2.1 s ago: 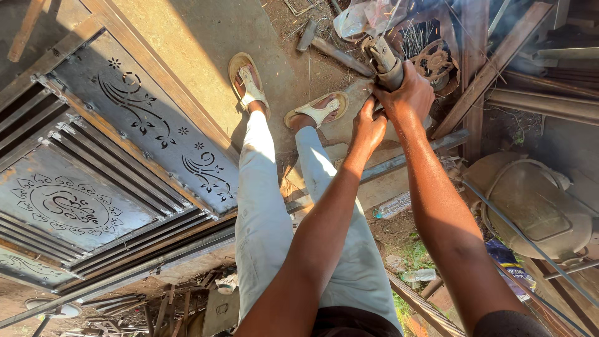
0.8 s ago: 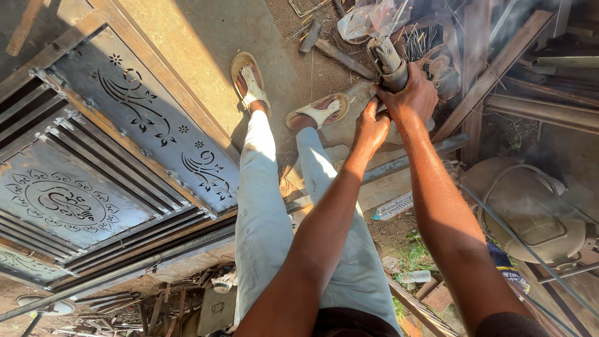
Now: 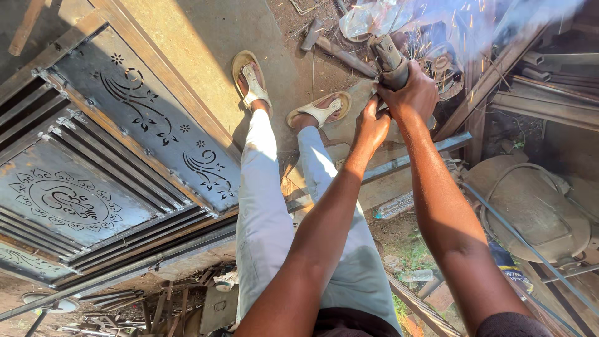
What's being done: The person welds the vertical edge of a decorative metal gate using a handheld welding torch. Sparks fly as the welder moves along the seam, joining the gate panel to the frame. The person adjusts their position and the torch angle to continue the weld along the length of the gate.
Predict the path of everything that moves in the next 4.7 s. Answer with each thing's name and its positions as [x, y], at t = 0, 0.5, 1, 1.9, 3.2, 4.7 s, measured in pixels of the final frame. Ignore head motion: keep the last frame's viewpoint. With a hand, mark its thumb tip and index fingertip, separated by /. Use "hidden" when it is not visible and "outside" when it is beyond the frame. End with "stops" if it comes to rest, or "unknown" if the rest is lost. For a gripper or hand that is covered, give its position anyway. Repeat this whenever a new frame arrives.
handheld welding torch (electrode holder): [392, 67] [377, 72] [369, 61] [370, 59] [369, 55] [368, 52]
left hand: [388, 112]/[382, 91] [372, 105]/[366, 96] [370, 94]/[358, 92] [373, 91]/[359, 91] [372, 85]/[360, 87] [374, 80]/[361, 79]
right hand: [374, 86]/[401, 73] [361, 89]/[388, 72] [354, 84]/[379, 63] [356, 80]/[380, 61] [353, 76]/[377, 56] [354, 72]/[375, 54]

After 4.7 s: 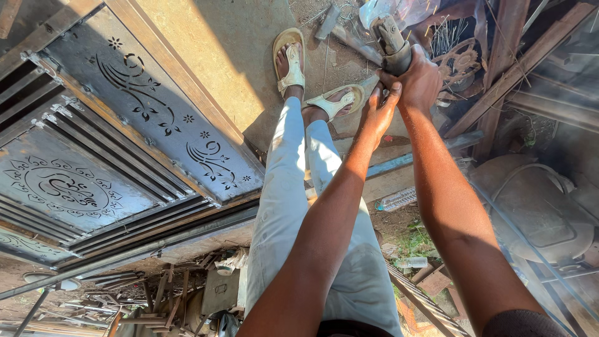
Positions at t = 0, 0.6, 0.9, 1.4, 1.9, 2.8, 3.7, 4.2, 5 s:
handheld welding torch (electrode holder): [396, 52] [396, 51] [388, 62] [380, 60] [376, 58] [370, 54] [377, 57] [381, 54] [414, 43]
left hand: [400, 84]/[382, 78] [400, 83]/[382, 79] [398, 92]/[382, 88] [384, 88]/[373, 83] [376, 84]/[371, 76] [371, 80]/[368, 73] [386, 86]/[373, 74] [387, 85]/[374, 73] [394, 93]/[371, 72]
right hand: [379, 75]/[404, 57] [378, 72]/[406, 55] [376, 83]/[398, 65] [366, 81]/[389, 64] [364, 76]/[384, 65] [358, 70]/[380, 61] [371, 74]/[387, 53] [370, 70]/[388, 56] [383, 60]/[403, 46]

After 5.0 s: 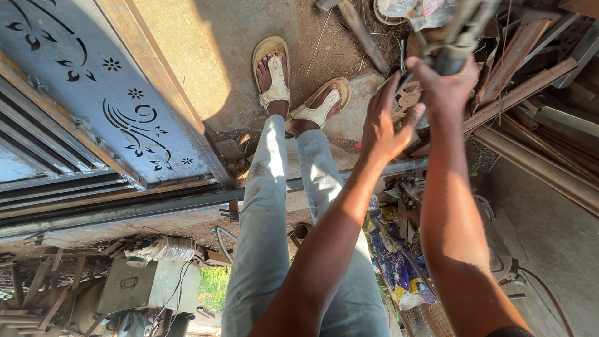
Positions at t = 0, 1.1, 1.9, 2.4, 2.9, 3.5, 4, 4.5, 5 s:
handheld welding torch (electrode holder): [455, 49] [392, 32] [379, 26] [371, 31] outside outside outside outside outside
left hand: [424, 106]/[395, 70] [375, 84]/[380, 72] [320, 88]/[324, 85] [340, 96]/[339, 91] [397, 35]/[369, 23] [400, 37]/[379, 19] [408, 40]/[386, 9] [418, 55]/[388, 24] [416, 51]/[378, 26]
right hand: [412, 60]/[438, 49] [377, 57]/[404, 27] [379, 51]/[387, 45] [362, 55]/[383, 32] outside outside outside outside outside

